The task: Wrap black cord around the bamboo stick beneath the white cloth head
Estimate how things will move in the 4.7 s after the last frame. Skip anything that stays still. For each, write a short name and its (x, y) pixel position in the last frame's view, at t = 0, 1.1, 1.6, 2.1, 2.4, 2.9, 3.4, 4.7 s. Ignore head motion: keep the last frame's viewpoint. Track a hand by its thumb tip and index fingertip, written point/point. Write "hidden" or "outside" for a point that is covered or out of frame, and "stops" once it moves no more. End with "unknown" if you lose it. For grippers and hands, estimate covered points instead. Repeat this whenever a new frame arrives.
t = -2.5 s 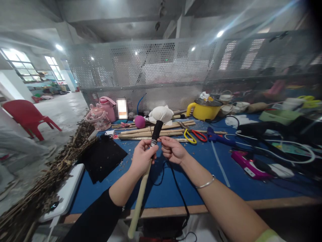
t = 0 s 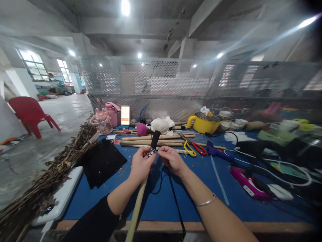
left hand: (157, 153)/(153, 151) (158, 158)/(153, 153) (157, 155)/(153, 153) (158, 154)/(154, 152) (158, 156)/(155, 155) (158, 157)/(154, 153) (158, 153)/(154, 151) (160, 154)/(158, 154)

